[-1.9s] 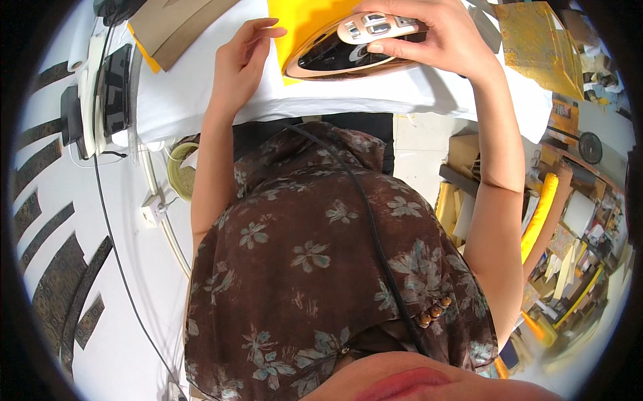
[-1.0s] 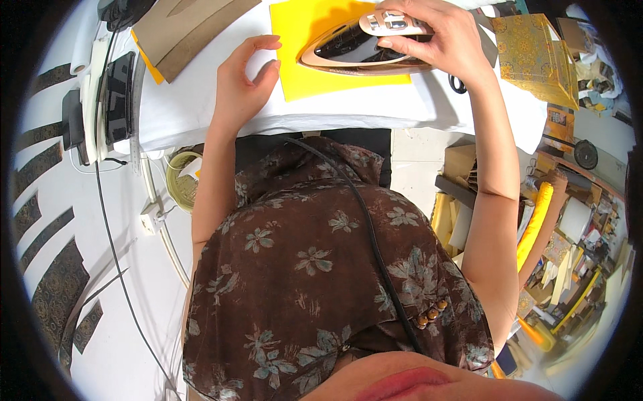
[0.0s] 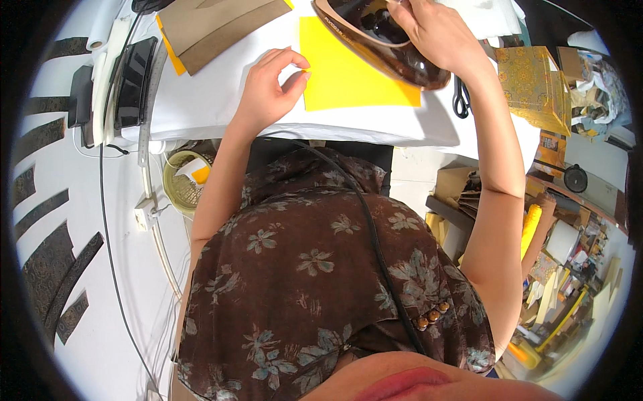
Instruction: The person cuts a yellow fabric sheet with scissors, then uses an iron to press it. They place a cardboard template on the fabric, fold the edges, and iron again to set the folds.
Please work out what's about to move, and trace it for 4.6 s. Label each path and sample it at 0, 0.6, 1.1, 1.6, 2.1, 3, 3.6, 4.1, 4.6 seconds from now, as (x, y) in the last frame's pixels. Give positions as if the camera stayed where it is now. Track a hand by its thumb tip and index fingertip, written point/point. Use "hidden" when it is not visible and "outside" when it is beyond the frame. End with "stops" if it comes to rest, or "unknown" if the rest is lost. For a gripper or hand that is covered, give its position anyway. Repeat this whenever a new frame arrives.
copper and black iron: (380, 38) (327, 72) (325, 67) (325, 69) (370, 41) (378, 26) (387, 98) (393, 37) (390, 51)
black scissors: (460, 98) (460, 98) (477, 84) (486, 117) stops
left hand: (302, 75)/(302, 66) (273, 68)/(274, 50) (270, 65)/(271, 51) (270, 64)/(273, 52) (284, 68)/(288, 57) (302, 82)/(304, 62) stops
right hand: (388, 5)/outside (333, 5)/(336, 6) (463, 71)/(467, 63) (320, 45)/outside (373, 26)/(398, 18) (387, 3)/(411, 0) (404, 103)/(428, 78) (402, 16)/(431, 15) (403, 35)/(435, 33)

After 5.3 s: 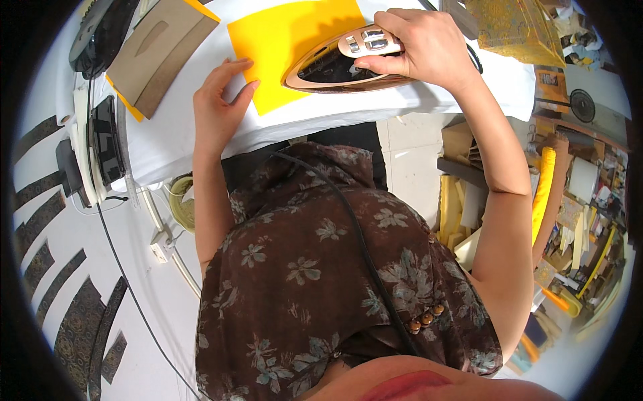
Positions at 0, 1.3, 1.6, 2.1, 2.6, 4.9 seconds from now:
copper and black iron: (354, 62) (350, 5) (388, 44) (377, 54) (379, 51) (360, 53)
left hand: (253, 83)/(249, 66) (382, 204)/(427, 187) (466, 276)/(494, 268) (457, 299)/(481, 287) (461, 321)/(482, 307) unknown
right hand: (360, 65)/(385, 31) outside (396, 0)/outside (387, 9)/(385, 1) (387, 9)/outside unknown

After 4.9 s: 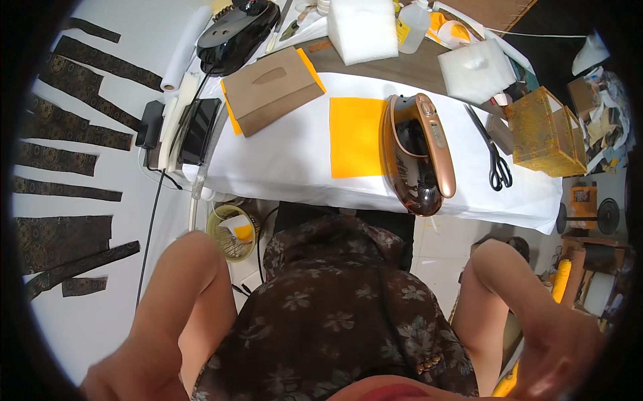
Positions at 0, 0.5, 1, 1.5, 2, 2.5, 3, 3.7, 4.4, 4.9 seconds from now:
copper and black iron: (416, 152) (416, 152) (416, 152) (416, 152) (416, 152) (416, 152) (416, 152) (416, 152) (411, 151) (396, 148)
light brown cardboard template with cutout: (271, 84) (271, 84) (271, 84) (271, 84) (273, 83) (243, 65) (233, 74) (262, 85) (268, 95) (268, 95)

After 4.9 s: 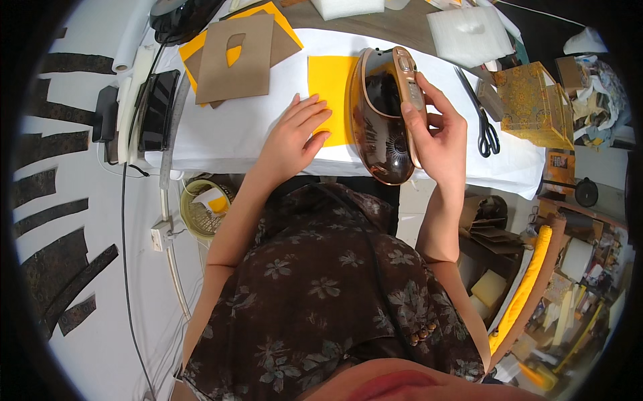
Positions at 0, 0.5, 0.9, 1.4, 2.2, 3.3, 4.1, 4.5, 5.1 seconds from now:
copper and black iron: (385, 113) (372, 112) (367, 111) (360, 110) (340, 111) (342, 117) (373, 122) (404, 118) (387, 66)
left hand: (325, 135)/(330, 115) (317, 126)/(323, 108) (312, 122)/(320, 103) (304, 120)/(314, 102) (294, 113)/(293, 83) (294, 102)/(296, 79) (302, 120)/(316, 106) (320, 133)/(322, 111) (320, 135)/(319, 117)
right hand: (402, 107)/(415, 78) (389, 108)/(398, 74) (380, 111)/(395, 75) (374, 111)/(388, 74) (351, 115)/(362, 73) (364, 129)/(368, 74) (394, 125)/(398, 95) (424, 125)/(431, 94) (398, 54)/(406, 36)

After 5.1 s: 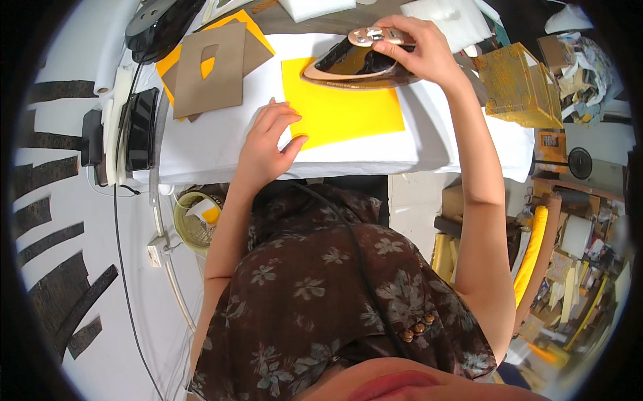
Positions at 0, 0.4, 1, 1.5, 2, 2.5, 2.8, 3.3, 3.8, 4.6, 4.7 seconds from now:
copper and black iron: (362, 62) (333, 52) (320, 120) outside outside outside outside outside outside outside outside
yellow fabric sheet: (344, 108) (344, 108) (344, 108) (344, 108) (344, 108) (344, 108) (339, 96) (312, 52) (411, 79) stops
light brown cardboard template with cutout: (210, 69) (210, 69) (210, 69) (210, 69) (210, 69) (210, 69) (215, 67) (207, 40) (387, 103) stops
left hand: (301, 138)/(297, 120) (300, 137)/(298, 119) (239, 113)/(244, 85) (320, 118)/(315, 88) (332, 136)/(326, 100) (316, 122)/(312, 96) (214, 77)/(184, 65) (220, 57)/(188, 45) outside outside outside
right hand: (371, 48)/(378, 29) (337, 33)/(352, 18) (332, 123)/(340, 87) outside outside outside (368, 102)/(367, 62) (346, 61)/(334, 56) (437, 91)/(457, 81) (439, 100)/(450, 96) (437, 98)/(448, 94)

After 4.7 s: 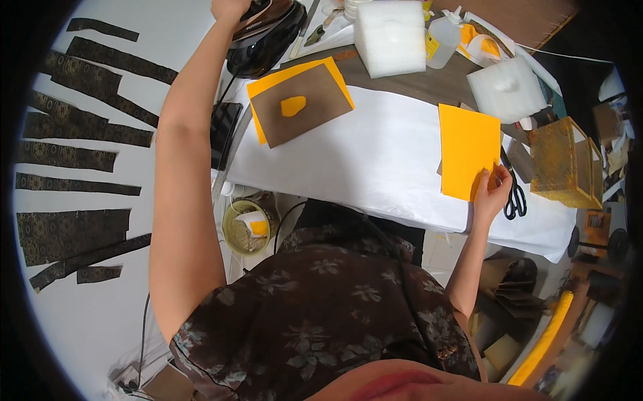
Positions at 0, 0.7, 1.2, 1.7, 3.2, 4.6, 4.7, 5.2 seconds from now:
copper and black iron: (259, 16) (248, 24) (253, 29) stops
yellow fabric sheet: (470, 150) (468, 152) (466, 154) (473, 163) stops
dark brown cardboard template with cutout: (300, 105) (300, 105) (308, 105) (321, 117) (317, 123) stops
yellow fabric sheet with white backing: (293, 72) (293, 72) (293, 72) (293, 72) (394, 138) (399, 147) (401, 144) (433, 123)
left hand: outside/(238, 0) (249, 4)/outside (315, 130)/(307, 99) (329, 149)/(324, 127) (420, 177)/(422, 170) (395, 152)/(402, 151) (396, 148)/(404, 148) (385, 151)/(384, 135)
right hand: (487, 171)/(498, 168) (488, 172)/(498, 171) (453, 170)/(458, 159) (370, 111)/(373, 109) (426, 175)/(426, 172) (435, 147)/(443, 143) (439, 148)/(441, 150) (392, 147)/(394, 143)

